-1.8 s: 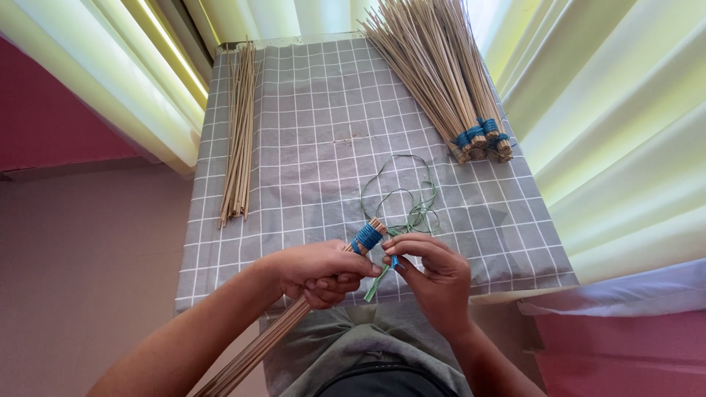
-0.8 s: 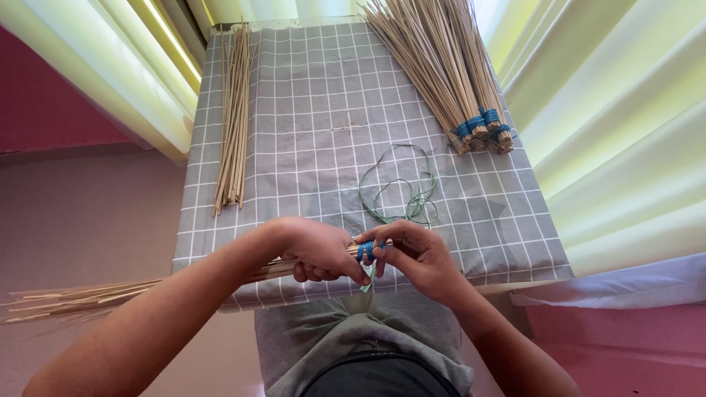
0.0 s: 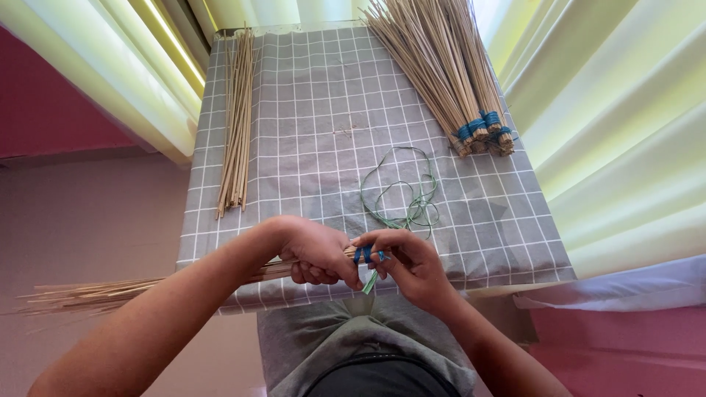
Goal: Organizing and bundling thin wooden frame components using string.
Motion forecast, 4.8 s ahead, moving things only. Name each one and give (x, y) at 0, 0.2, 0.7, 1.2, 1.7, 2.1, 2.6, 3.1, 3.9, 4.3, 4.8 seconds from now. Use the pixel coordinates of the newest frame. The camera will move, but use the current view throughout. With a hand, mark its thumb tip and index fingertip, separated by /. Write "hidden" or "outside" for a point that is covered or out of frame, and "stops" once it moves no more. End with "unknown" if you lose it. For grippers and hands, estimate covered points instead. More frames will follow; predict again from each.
tied bundle of wooden sticks: (248, 276) (248, 276) (249, 257) (217, 248) (212, 259) (218, 253) (218, 249) (234, 248) (239, 248) (243, 248) (244, 246)
blue string: (365, 255) (364, 255) (367, 239) (379, 229) (380, 230) (384, 226) (387, 222) (371, 217) (375, 213) (373, 216) (367, 203)
left hand: (356, 289)/(327, 269) (355, 291)/(327, 271) (360, 261)/(348, 258) (351, 227)/(371, 221) (367, 232)/(365, 233) (379, 227)/(379, 227) (372, 221)/(375, 224) (365, 220)/(364, 224) (372, 220)/(374, 217) stops
right hand: (379, 254)/(377, 250) (377, 251)/(374, 248) (377, 231)/(377, 229) (390, 213)/(391, 213) (385, 216)/(389, 216) (389, 213)/(392, 214) (382, 207)/(386, 201) (372, 211)/(372, 210) (377, 205)/(377, 205) (370, 209)/(370, 206) (367, 206)/(370, 201)

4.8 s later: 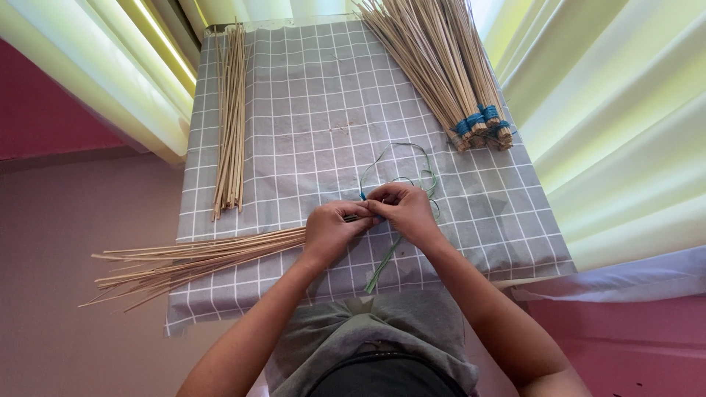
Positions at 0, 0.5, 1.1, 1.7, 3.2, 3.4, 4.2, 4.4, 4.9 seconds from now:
blue string: (365, 201) (367, 203) (372, 216) (368, 212) (371, 219) stops
right hand: (366, 204)/(368, 199) (375, 217)/(375, 209) (386, 208)/(386, 203) (380, 220)/(378, 219) (373, 230)/(375, 231) (371, 227)/(370, 228) (381, 203)/(379, 202) (385, 203)/(383, 198) (374, 217)/(373, 210)

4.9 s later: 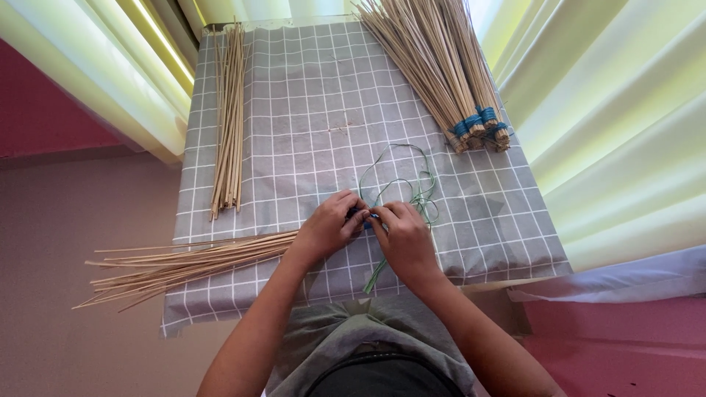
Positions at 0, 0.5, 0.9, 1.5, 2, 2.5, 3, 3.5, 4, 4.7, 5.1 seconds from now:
right hand: (372, 217)/(372, 210) (373, 218)/(372, 216) (374, 219)/(375, 219) (362, 228)/(375, 225) (369, 224)/(381, 227) (382, 215)/(390, 217) (379, 215)/(388, 226) (375, 218)/(388, 222) (389, 191)/(395, 198) (381, 219)/(380, 217) (380, 229)/(381, 231)

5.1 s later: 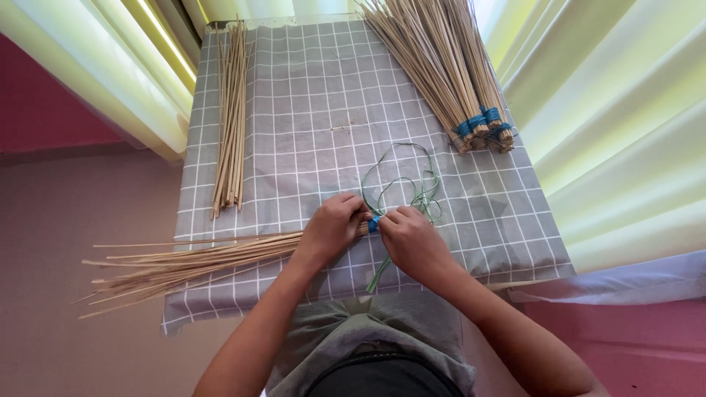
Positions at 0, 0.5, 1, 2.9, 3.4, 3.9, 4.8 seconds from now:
tied bundle of wooden sticks: (237, 253) (228, 256) (238, 251) (483, 51) (465, 41) (463, 46) (458, 58)
blue string: (373, 224) (373, 226) (376, 222) (481, 103) stops
left hand: (365, 214)/(365, 217) (364, 219)/(363, 215) (367, 219)/(358, 216) (542, 362)/(566, 350) unknown
right hand: (380, 229)/(381, 232) (377, 235)/(383, 234) (378, 236)/(384, 238) (486, 38)/(496, 28) (465, 43)/(477, 45) unknown

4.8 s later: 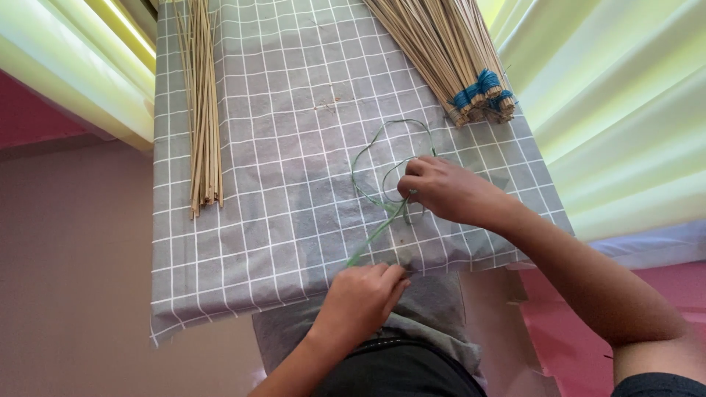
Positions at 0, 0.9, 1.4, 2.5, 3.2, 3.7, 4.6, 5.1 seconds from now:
green string: (397, 194) (516, 58) (555, 36) (553, 101) (494, 178) (486, 144) (515, 173) (506, 179)
left hand: (403, 281)/(395, 277) (353, 240)/(372, 239) (361, 208)/(377, 185) (470, 136)/(487, 131) (471, 156)/(480, 149) (435, 123)/(438, 114) (476, 208)/(473, 216) (277, 154)/(274, 157)
right hand: (414, 197)/(409, 194) outside outside (561, 111)/(579, 90) (512, 186)/(513, 156) (522, 194)/(517, 159) (542, 151)/(539, 134) (511, 157)/(514, 137)

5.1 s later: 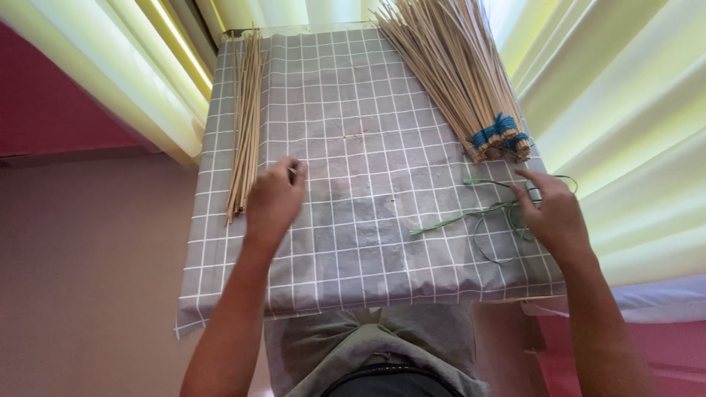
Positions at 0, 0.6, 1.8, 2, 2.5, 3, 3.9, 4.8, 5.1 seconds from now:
few thin wooden sticks: hidden hidden (240, 133) (259, 134) (326, 163) (342, 164) (383, 171) (388, 169) (371, 166)
single thin wooden stick: hidden hidden hidden hidden hidden hidden hidden (244, 158) (304, 156)
left hand: (302, 172)/(298, 175) (240, 149)/(224, 147) (238, 137)/(236, 143) (258, 133)/(256, 140) (325, 163)/(325, 166) (345, 172)/(345, 170) (360, 183)/(363, 190) (240, 180)/(241, 183) (316, 183)/(314, 186)
right hand: (514, 188)/(518, 171) (484, 226)/(484, 209) (428, 247)/(422, 231) (408, 233)/(396, 225) (357, 187)/(338, 199) (401, 194)/(380, 194) (384, 198)/(375, 204) (387, 202)/(374, 200) (367, 202)/(353, 203)

